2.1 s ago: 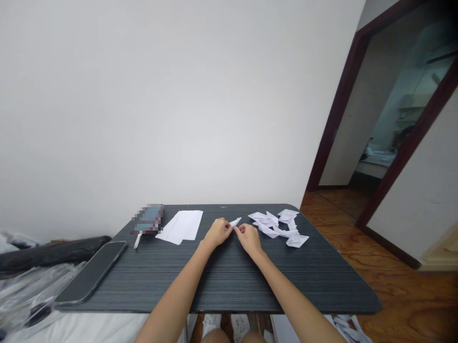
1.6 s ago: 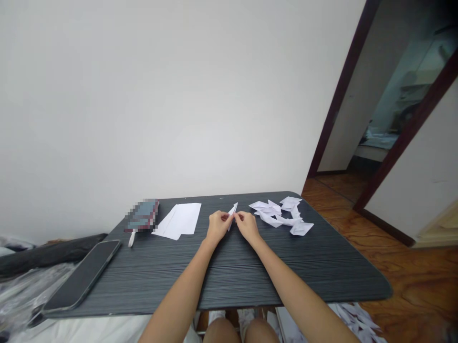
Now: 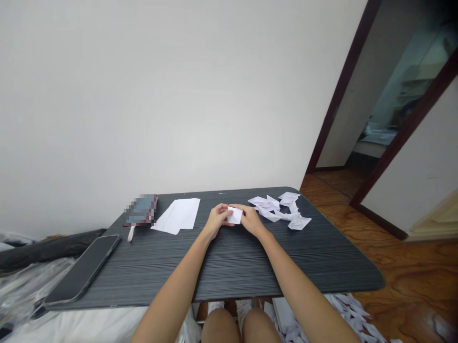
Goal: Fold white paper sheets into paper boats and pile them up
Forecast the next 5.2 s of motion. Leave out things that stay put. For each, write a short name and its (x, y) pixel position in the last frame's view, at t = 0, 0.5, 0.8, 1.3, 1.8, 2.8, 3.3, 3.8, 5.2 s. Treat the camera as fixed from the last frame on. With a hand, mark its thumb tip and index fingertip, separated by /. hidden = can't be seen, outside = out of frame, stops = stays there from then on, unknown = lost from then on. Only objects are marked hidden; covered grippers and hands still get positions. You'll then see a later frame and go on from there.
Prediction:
left hand: (234, 211)/(232, 209) (232, 207)/(232, 210) (231, 209)/(231, 211) (236, 212)/(229, 204) (235, 213)/(229, 199) (233, 222)/(236, 220) (232, 223)/(236, 222) (229, 221)/(229, 223) (222, 214)/(221, 217)
right hand: (238, 213)/(229, 205) (236, 210)/(232, 210) (235, 212)/(232, 212) (236, 209)/(238, 212) (234, 212)/(238, 217) (244, 219)/(239, 215) (239, 221)/(236, 223) (240, 218)/(238, 222) (237, 219)/(239, 218)

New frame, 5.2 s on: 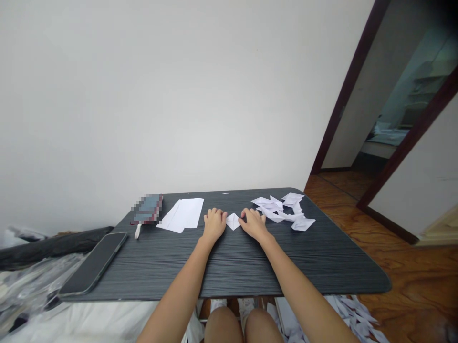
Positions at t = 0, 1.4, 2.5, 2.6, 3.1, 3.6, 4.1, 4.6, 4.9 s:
folded white paper boat: (233, 221) (235, 218) (243, 217) (242, 216) (241, 221) (237, 213) (239, 217) (236, 211) (235, 212)
left hand: (225, 214)/(225, 217) (230, 220)/(231, 219) (240, 225)/(246, 223) (238, 226)/(245, 224) (242, 224)/(239, 224) (235, 215)/(238, 217) (236, 216)/(238, 219) (232, 209)/(232, 208) (235, 211)/(237, 213)
right hand: (240, 219)/(242, 218) (242, 219)/(239, 221) (251, 218)/(243, 213) (252, 220)/(243, 213) (253, 215)/(246, 214) (236, 216)/(237, 217) (240, 217)/(237, 219) (242, 211)/(237, 209) (241, 214)/(234, 212)

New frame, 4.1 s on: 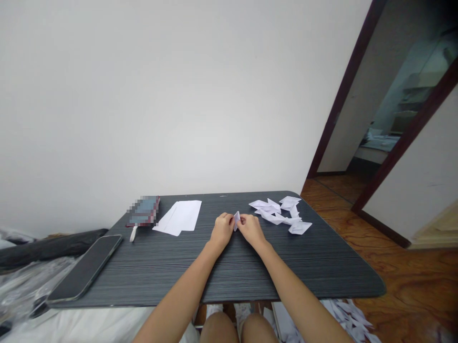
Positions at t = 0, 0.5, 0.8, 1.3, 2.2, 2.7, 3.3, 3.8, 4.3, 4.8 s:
folded white paper boat: (237, 220) (234, 214) (233, 215) (235, 217) (234, 215) (234, 218) (235, 216) (235, 215) (235, 211) (235, 211)
left hand: (235, 219)/(237, 222) (230, 212)/(230, 211) (234, 214)/(236, 216) (242, 225)/(241, 222) (229, 211)/(233, 208) (235, 226)/(236, 215) (232, 222)/(234, 209) (233, 221)/(235, 220) (232, 217)/(233, 212) (232, 218)/(236, 214)
right hand: (239, 219)/(235, 222) (240, 214)/(235, 212) (239, 217)/(233, 215) (239, 214)/(237, 215) (241, 211)/(239, 212) (242, 223)/(239, 216) (241, 223)/(238, 218) (241, 220)/(240, 221) (241, 217)/(239, 214) (239, 217)/(237, 217)

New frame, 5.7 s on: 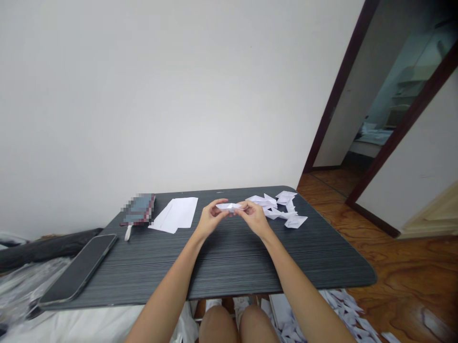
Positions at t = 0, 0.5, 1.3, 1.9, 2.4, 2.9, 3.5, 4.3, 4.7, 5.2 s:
folded white paper boat: (230, 207) (227, 210) (229, 209) (229, 209) (229, 216) (232, 215) (230, 217) (259, 217) (257, 214) hidden
left hand: (230, 212)/(229, 202) (231, 215)/(232, 209) (232, 212)/(231, 213) (220, 202)/(229, 212) (234, 220)/(232, 217) (227, 218)/(231, 214) (221, 219)/(224, 218) (190, 228)/(184, 225) (191, 228)/(190, 230) (193, 229)/(189, 231)
right hand: (236, 210)/(239, 212) (234, 213)/(230, 211) (234, 210)/(234, 209) (240, 203)/(235, 204) (233, 212)/(233, 214) (237, 208)/(234, 213) (239, 214)/(233, 213) (262, 225)/(262, 209) (250, 231)/(244, 219) (256, 229)/(252, 217)

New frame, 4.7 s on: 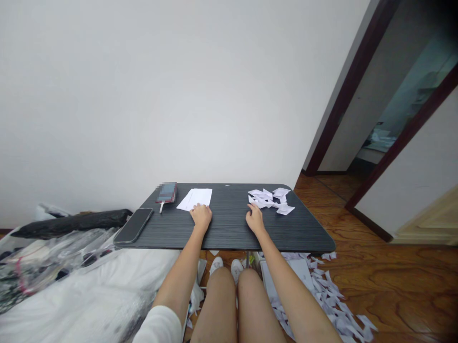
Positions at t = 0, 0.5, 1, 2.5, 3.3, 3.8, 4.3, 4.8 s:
white paper sheet: (195, 199) (196, 200) (196, 199) (237, 201) (232, 205) (231, 212) (227, 208) (235, 208)
left hand: (207, 207)/(206, 209) (209, 207)/(205, 210) (207, 209)/(206, 209) (240, 204)/(240, 203) (230, 198)/(231, 191) (229, 197)/(229, 199) (229, 196)/(230, 200) (236, 196)/(238, 198)
right hand: (250, 213)/(246, 204) (254, 212)/(252, 203) (254, 211)/(251, 203) (242, 204)/(238, 199) (243, 197)/(241, 198) (240, 206)/(237, 206) (239, 202)/(238, 205) (240, 194)/(239, 198)

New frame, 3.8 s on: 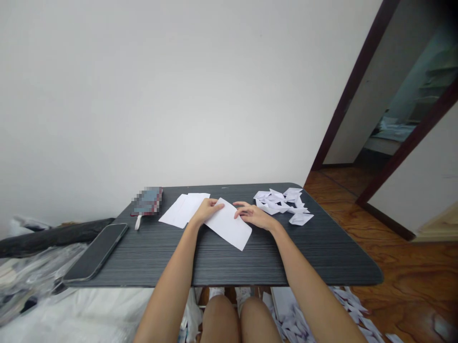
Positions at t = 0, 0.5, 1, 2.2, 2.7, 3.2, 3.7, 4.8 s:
white paper sheet: (228, 224) (223, 220) (234, 219) (238, 212) (238, 218) (239, 220) (240, 221) (236, 214)
left hand: (225, 205)/(225, 207) (225, 204)/(227, 209) (234, 205)/(237, 207) (240, 210)/(239, 206) (237, 202)/(237, 209) (237, 204)/(235, 213) (238, 206)/(234, 216) (231, 202)/(227, 212)
right hand: (239, 218)/(236, 219) (239, 214)/(237, 217) (239, 203)/(238, 207) (245, 197)/(243, 200) (243, 200)/(241, 205) (243, 201)/(241, 205) (242, 202)/(240, 207) (249, 195)/(245, 206)

